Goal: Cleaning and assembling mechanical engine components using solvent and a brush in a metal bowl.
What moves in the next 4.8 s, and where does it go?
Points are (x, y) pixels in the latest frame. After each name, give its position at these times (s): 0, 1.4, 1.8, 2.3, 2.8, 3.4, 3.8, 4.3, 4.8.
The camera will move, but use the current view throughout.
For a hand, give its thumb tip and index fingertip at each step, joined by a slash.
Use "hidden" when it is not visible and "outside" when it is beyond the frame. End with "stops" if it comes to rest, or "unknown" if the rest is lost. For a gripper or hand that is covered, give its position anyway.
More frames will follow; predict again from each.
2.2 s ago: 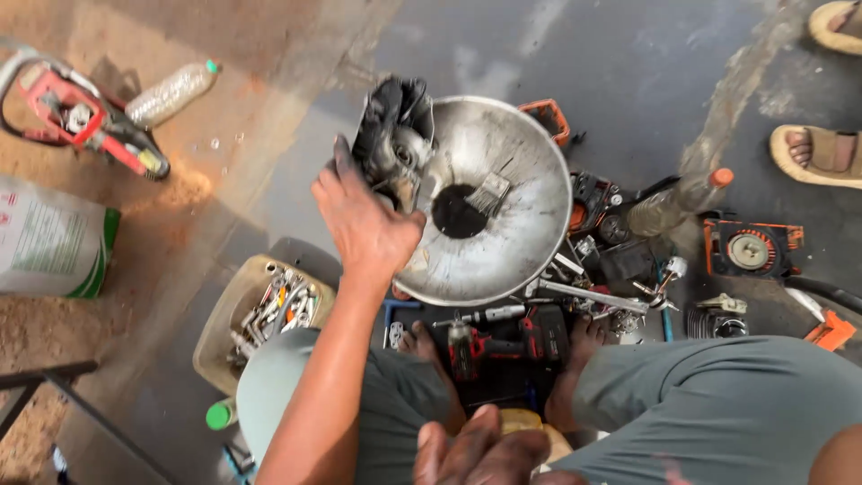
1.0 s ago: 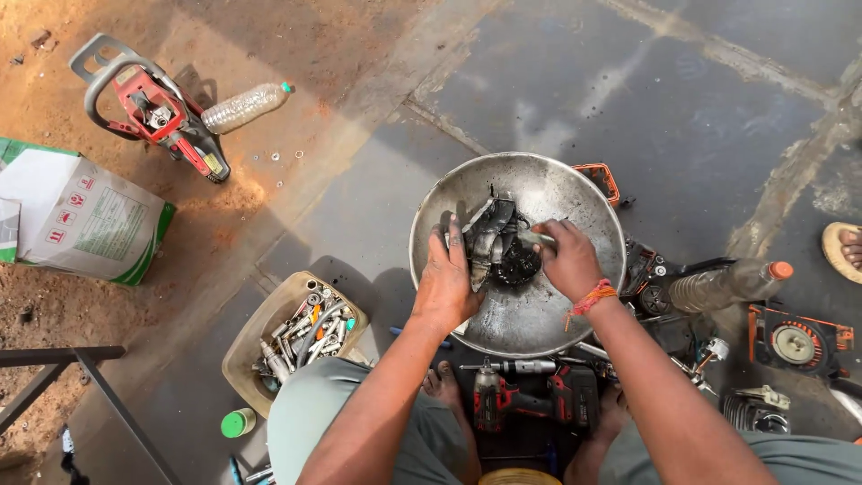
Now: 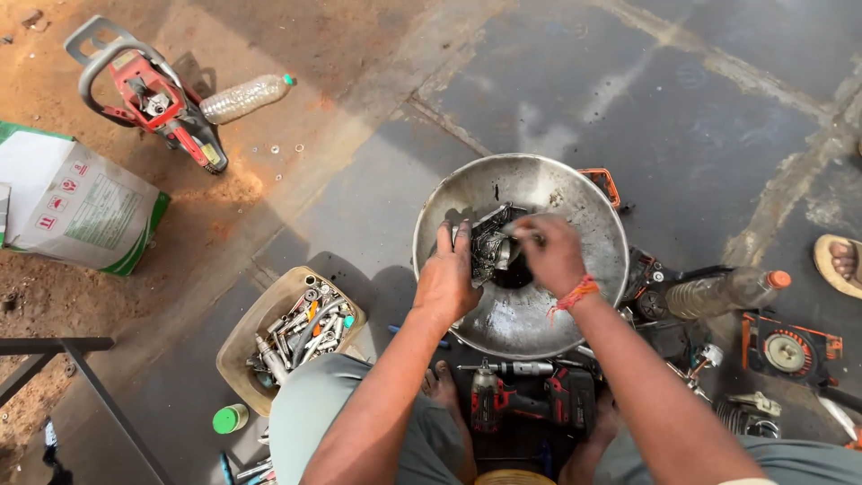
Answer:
greasy metal engine crankcase: (489, 247) (478, 254) (475, 263) (489, 249) (484, 257) (489, 254) (496, 253) (493, 251) (505, 252)
small flat cleaning brush: (515, 237) (480, 217) (474, 235) (533, 247) (498, 229) (506, 227) (540, 237) (539, 228) (557, 233)
left hand: (478, 288)/(460, 216) (463, 259)/(463, 222) (459, 259)/(463, 225) (468, 248)/(473, 215) (472, 249)/(475, 222) (475, 250)/(475, 222) (477, 253)/(474, 222) (477, 250)/(475, 221) (485, 255)/(485, 232)
right hand: (513, 247)/(511, 242) (479, 230)/(481, 225) (481, 241)/(482, 231) (537, 246)/(530, 234) (494, 238)/(490, 225) (495, 234)/(499, 227) (535, 255)/(535, 239) (532, 261)/(531, 248) (537, 255)/(535, 233)

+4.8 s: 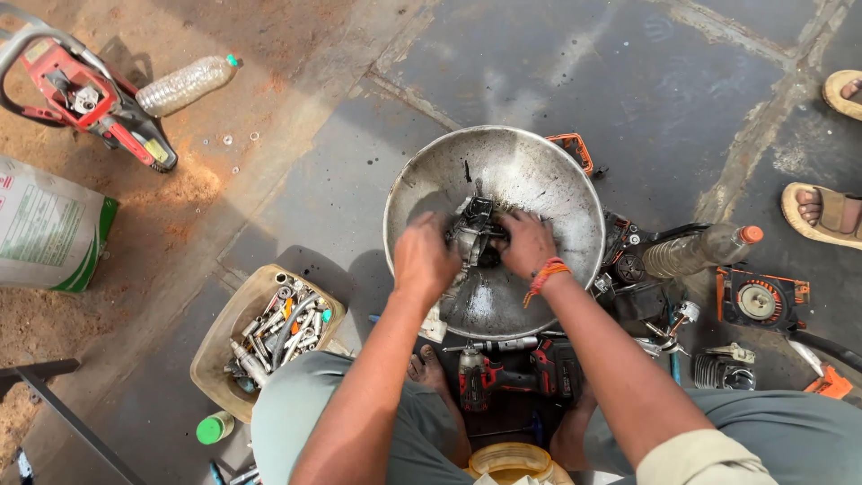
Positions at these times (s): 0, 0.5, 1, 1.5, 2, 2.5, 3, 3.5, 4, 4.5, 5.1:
greasy metal engine crankcase: (471, 240) (468, 236) (486, 239) (489, 236) (486, 237) (484, 236) (476, 238) (477, 242) (480, 246) (474, 249) (468, 238)
left hand: (451, 245)/(449, 221) (477, 273)/(490, 247) (473, 271)/(477, 252) (478, 270)/(480, 252) (475, 267)/(480, 251) (470, 264)/(475, 252) (456, 260)/(450, 238) (458, 263)/(448, 246) (457, 259)/(458, 245) (457, 244)/(446, 243) (442, 232)/(429, 228)
right hand: (505, 239)/(501, 216) (491, 252)/(491, 237) (500, 257)/(497, 248) (505, 254)/(505, 244) (498, 259)/(497, 242) (496, 262)/(494, 245) (488, 258)/(486, 255) (488, 247)/(492, 241) (496, 252)/(498, 247) (521, 227)/(516, 237) (525, 218)/(515, 206)

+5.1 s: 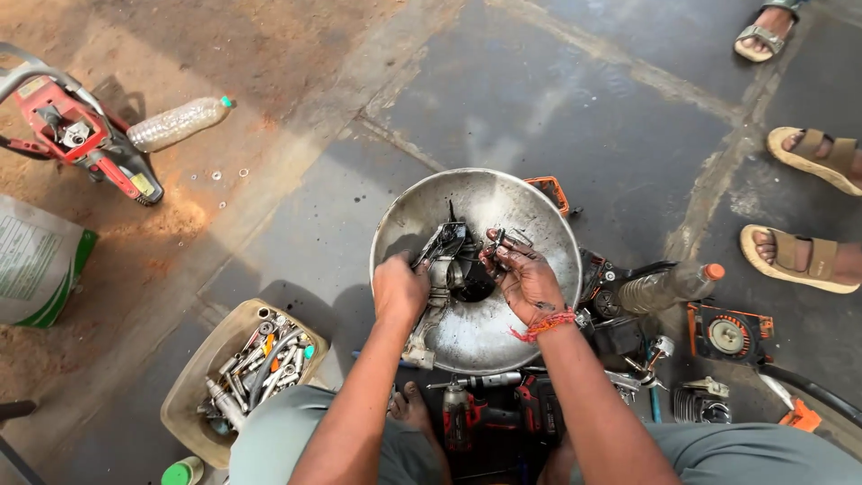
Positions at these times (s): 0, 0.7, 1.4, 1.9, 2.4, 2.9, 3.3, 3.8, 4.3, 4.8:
small flat cleaning brush: (515, 237) (515, 237) (515, 237) (515, 237) (502, 255) (452, 245) (434, 262) (492, 266) (469, 252) (473, 250)
left hand: (425, 260)/(412, 256) (451, 273)/(440, 263) (444, 281)/(444, 268) (442, 266)/(435, 248) (442, 265)/(437, 244) (440, 267)/(438, 244) (437, 273)/(441, 249) stops
right hand: (505, 248)/(495, 237) (485, 274)/(487, 270) (480, 290)/(484, 285) (482, 286)/(486, 275) (511, 271)/(511, 260) (454, 253)/(451, 246) (458, 262)/(447, 251) (507, 269)/(510, 253) (484, 254)/(474, 245) (483, 258)/(471, 248)

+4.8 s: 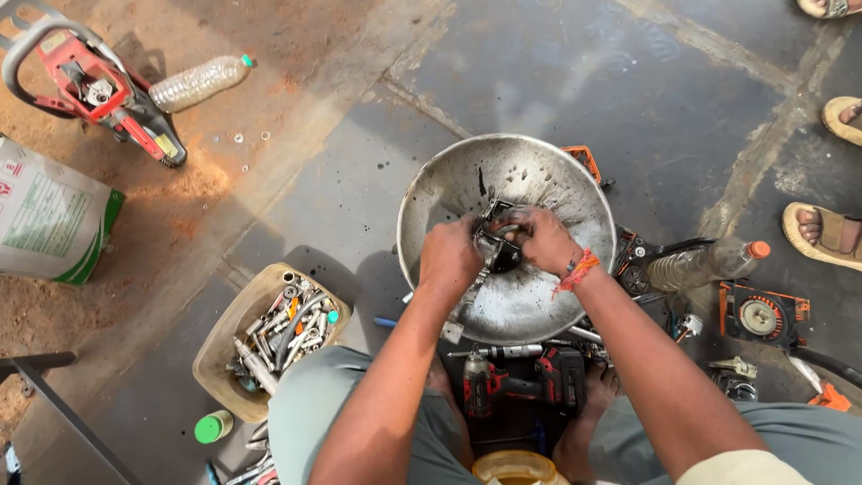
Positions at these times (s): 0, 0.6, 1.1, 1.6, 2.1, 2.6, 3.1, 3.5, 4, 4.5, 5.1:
greasy metal engine crankcase: (490, 248) (487, 249) (480, 258) (467, 255) (465, 255) (463, 258) (464, 253) (500, 246) stops
small flat cleaning brush: (508, 228) (540, 222) (495, 224) (477, 222) (486, 218) (480, 218) (483, 213) (539, 206) (517, 220) stops
left hand: (464, 247)/(476, 227) (461, 251)/(468, 232) (456, 242)/(467, 225) (446, 238)/(457, 220) (444, 237)/(453, 223) (440, 239)/(451, 218) (440, 240)/(449, 220) (474, 241)/(480, 217) (491, 253)/(499, 236) (493, 249)/(496, 240) (484, 249)/(489, 232)
right hand: (511, 236)/(499, 226) (531, 233)/(536, 219) (501, 226)/(488, 224) (486, 228)/(473, 222) (492, 223)/(479, 214) (489, 230)/(470, 214) (499, 212)/(487, 202) (538, 215)/(536, 202) (521, 226)/(516, 214) (523, 226)/(522, 220) (522, 230)/(527, 223)

